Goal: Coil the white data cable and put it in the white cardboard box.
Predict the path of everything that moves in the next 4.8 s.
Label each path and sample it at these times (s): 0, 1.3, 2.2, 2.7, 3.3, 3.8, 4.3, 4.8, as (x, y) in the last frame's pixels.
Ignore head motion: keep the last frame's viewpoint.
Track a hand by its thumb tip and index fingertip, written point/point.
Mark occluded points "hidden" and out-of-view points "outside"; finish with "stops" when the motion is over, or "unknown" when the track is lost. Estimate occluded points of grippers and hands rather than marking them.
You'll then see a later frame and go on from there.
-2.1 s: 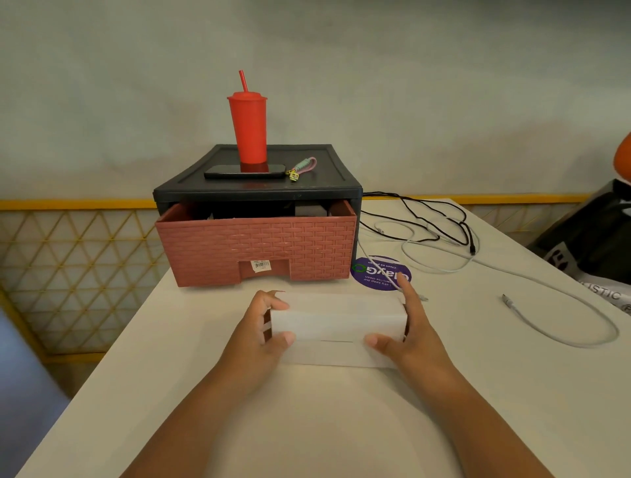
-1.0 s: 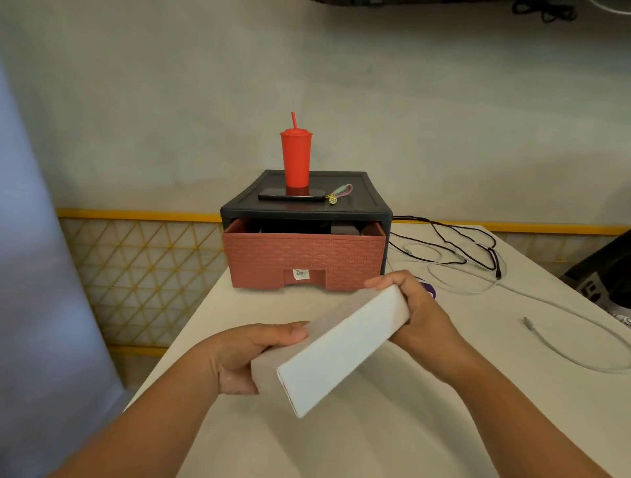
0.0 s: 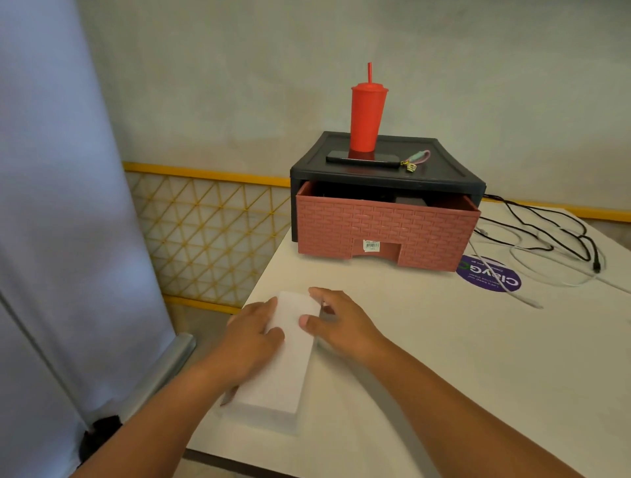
closed white cardboard box: (277, 360) (291, 334) (291, 334) (293, 360) (361, 298) (361, 194) (365, 218) (327, 214)
red-brown woven plastic drawer: (385, 230) (384, 248) (389, 277) (389, 277) (389, 277) (389, 277) (382, 274) (365, 267)
left hand: (284, 318)/(276, 288) (349, 237)/(382, 253) (364, 303)/(353, 289) (306, 382)/(277, 305) (376, 320)/(332, 229) (397, 219)/(339, 141) (345, 237)/(310, 191) (328, 247)/(309, 195)
right hand: (298, 315)/(306, 285) (446, 187)/(458, 190) (449, 215)/(463, 186) (450, 235)/(458, 203) (398, 232)/(416, 184) (363, 190)/(365, 157) (373, 210)/(371, 211) (320, 221)/(333, 211)

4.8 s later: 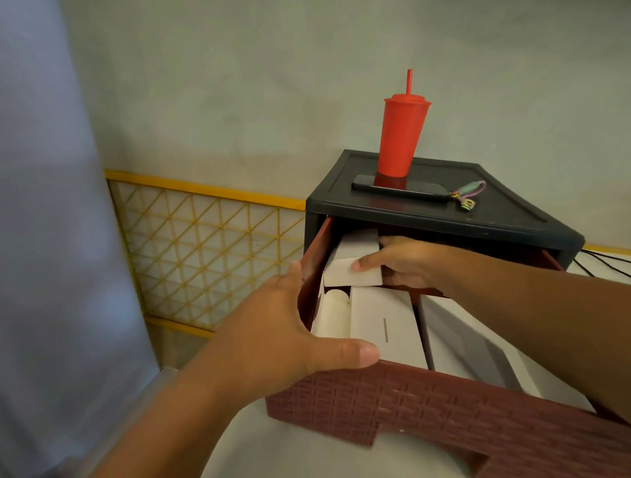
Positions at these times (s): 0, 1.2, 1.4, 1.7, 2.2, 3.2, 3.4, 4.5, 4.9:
closed white cardboard box: (353, 259) (367, 239) stops
red-brown woven plastic drawer: (439, 394) (462, 399) (448, 374) (442, 337) (432, 306) stops
left hand: (380, 365)/(339, 247) (397, 390)/(329, 258) (395, 358)/(329, 248) (394, 303)/(330, 234) (393, 259)/(324, 218) outside/(531, 469) outside outside/(624, 346) outside
right hand: (345, 271)/(360, 253) (608, 476)/(568, 430) (551, 374)/(600, 414) (533, 331)/(537, 341) (511, 296)/(501, 292) outside outside outside outside

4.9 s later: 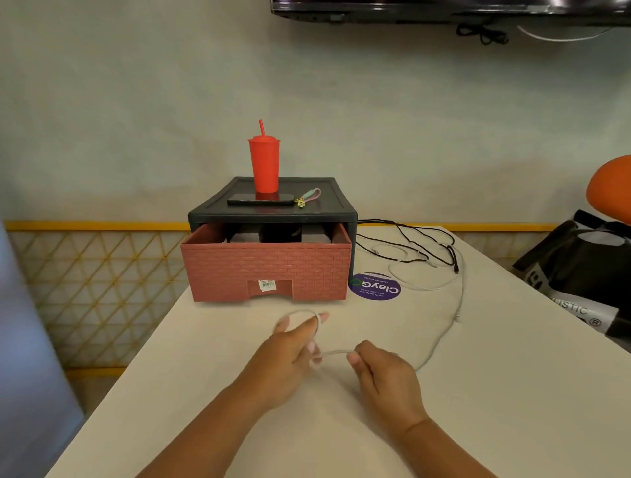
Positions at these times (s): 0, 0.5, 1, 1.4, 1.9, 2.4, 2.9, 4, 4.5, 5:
white data cable: (419, 367) (366, 305) (297, 279) (308, 276) (307, 274) (304, 271) (297, 287) (296, 278) (290, 282) (277, 274)
left hand: (314, 334)/(337, 310) (312, 304)/(323, 324) (296, 286)/(307, 302) (327, 313)/(325, 304) (297, 293)/(311, 286) (314, 297)/(312, 283) (305, 285)/(315, 304) (311, 288)/(322, 313) (298, 279)/(309, 295) (265, 270)/(290, 262)
right hand: (350, 350)/(366, 366) (326, 302)/(327, 318) (313, 286)/(315, 306) (334, 274)/(329, 293) (337, 274)/(330, 290) (338, 271)/(329, 290) (315, 286)/(317, 298) (311, 287)/(321, 287) (315, 283)/(312, 301) (302, 307)/(304, 321)

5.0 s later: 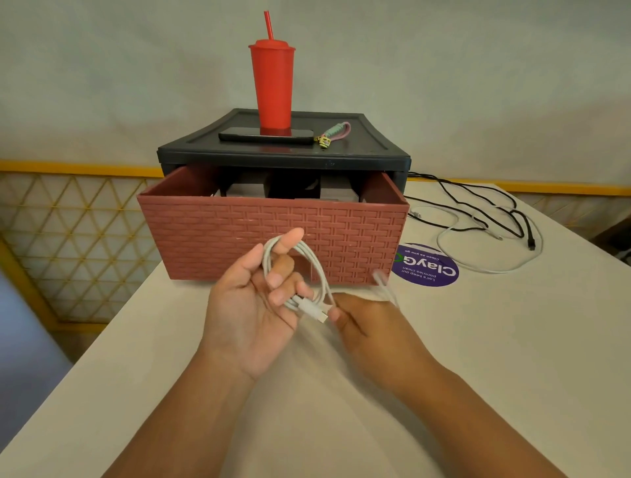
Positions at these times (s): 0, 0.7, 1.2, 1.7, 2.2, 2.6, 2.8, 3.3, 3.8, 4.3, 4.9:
white data cable: (296, 276) (329, 303) (333, 295) (318, 303) (299, 283) (280, 273) (279, 268) (302, 271) (322, 285) (292, 272) (332, 284)
left hand: (270, 244)/(312, 232) (335, 287)/(337, 305) (334, 273)/(346, 304) (306, 269)/(332, 299) (275, 239)/(290, 260) (249, 236)/(262, 248) (242, 240)/(257, 245) (263, 238)/(264, 258) (284, 244)/(290, 282) (255, 231)/(257, 274) (301, 260)/(331, 263)
right hand: (327, 302)/(329, 322) (325, 308)/(334, 321) (387, 265)/(388, 280) (402, 250)/(384, 268) (347, 286)/(335, 304) (320, 306)/(309, 326) (318, 311)/(309, 327) (368, 272)/(359, 276) (341, 278)/(304, 287) (337, 325)/(320, 289) (374, 265)/(372, 233)

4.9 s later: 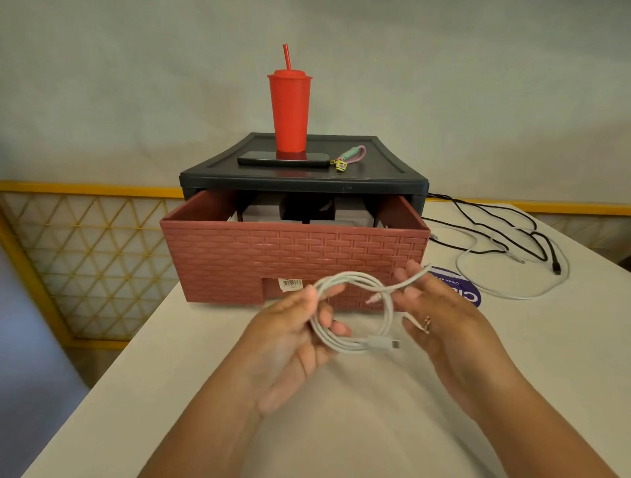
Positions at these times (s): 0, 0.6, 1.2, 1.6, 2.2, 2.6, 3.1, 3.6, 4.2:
white data cable: (352, 311) (356, 295) (350, 346) (296, 297) (330, 286) (358, 293) (362, 302) (446, 323) (473, 346)
left hand: (320, 287)/(350, 290) (330, 299)/(343, 298) (342, 305)/(350, 330) (261, 263)/(282, 287) (299, 268)/(321, 269) (334, 302)/(350, 290) (342, 315)/(354, 301) (331, 306)/(336, 297) (298, 292)/(306, 291)
right hand: (396, 292)/(392, 259) (396, 293)/(375, 296) (351, 360)/(361, 327) (348, 334)/(376, 372) (359, 317)/(358, 330) (379, 302)/(365, 308) (395, 299)/(381, 300) (463, 299)/(453, 313) (490, 337)/(481, 330)

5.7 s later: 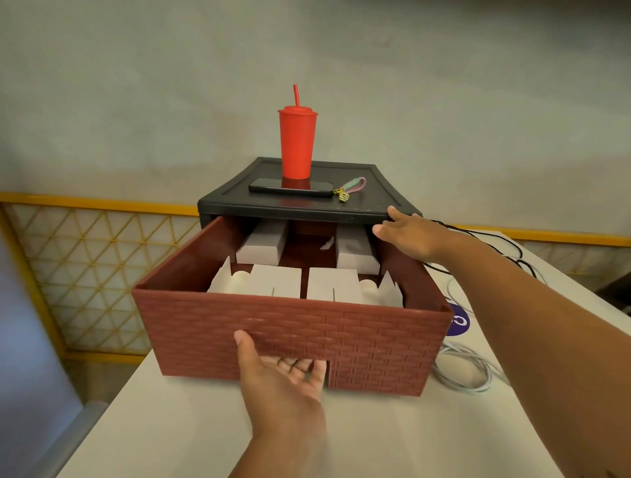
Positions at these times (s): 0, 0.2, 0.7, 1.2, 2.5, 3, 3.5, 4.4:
red-brown woven plastic drawer: (293, 325) (292, 336) (288, 335) (289, 334) (299, 274) (304, 275) stops
white data cable: (463, 368) (463, 368) (463, 368) (463, 368) (463, 368) (463, 368) (456, 367) (428, 300)
white cardboard box with open flap: (347, 288) (347, 288) (341, 296) (344, 280) (390, 325) (367, 334) (360, 329) (398, 339)
left hand: (240, 325)/(284, 324) (232, 338)/(282, 337) (233, 339)/(284, 338) (239, 338)/(285, 337) (300, 279)/(311, 289) (323, 328)/(293, 307) (308, 336)/(288, 289) (365, 369)/(340, 289)
right hand: (375, 224)/(380, 224) (372, 246)/(377, 220) (333, 299)/(346, 282) (351, 271)/(346, 258) (425, 350)/(400, 318) (394, 350)/(371, 326) (481, 359)/(469, 344) (424, 316)/(434, 310)

